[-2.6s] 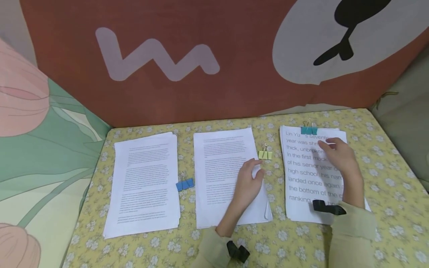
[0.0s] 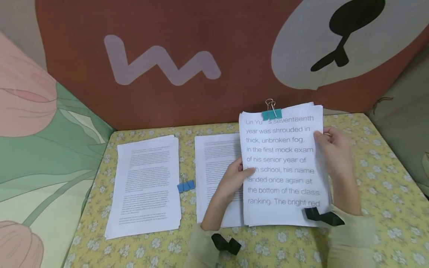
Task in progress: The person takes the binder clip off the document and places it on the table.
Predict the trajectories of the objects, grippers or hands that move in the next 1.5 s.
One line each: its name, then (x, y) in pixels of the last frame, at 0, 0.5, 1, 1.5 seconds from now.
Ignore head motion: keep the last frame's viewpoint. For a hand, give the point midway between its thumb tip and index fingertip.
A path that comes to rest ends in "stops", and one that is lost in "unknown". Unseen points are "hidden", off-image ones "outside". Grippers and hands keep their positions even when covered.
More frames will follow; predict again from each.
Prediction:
large-print paper document: (284, 165) (270, 172) (266, 174) (267, 177)
teal binder clip: (271, 113) (253, 124) (255, 126) (259, 128)
left hand: (258, 163) (242, 156) stops
right hand: (319, 130) (297, 136) (301, 117) (271, 106)

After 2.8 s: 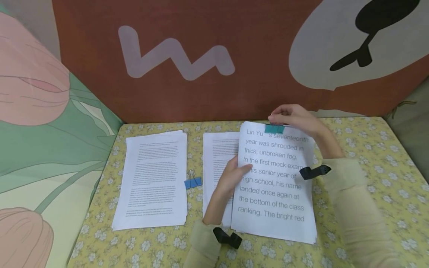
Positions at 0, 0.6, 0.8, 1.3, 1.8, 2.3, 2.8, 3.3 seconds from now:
large-print paper document: (276, 181) (276, 183) (277, 181) (287, 179) (309, 180) (318, 182) (320, 185) (321, 183)
teal binder clip: (274, 128) (281, 113) (285, 116) (312, 122) (341, 132) (362, 149) (365, 164) (364, 168)
left hand: (254, 157) (256, 160) (256, 159) (266, 157) (287, 160) (294, 162) stops
right hand: (272, 119) (283, 104) (290, 105) (316, 113) (346, 123) (367, 140) (371, 154) (372, 159)

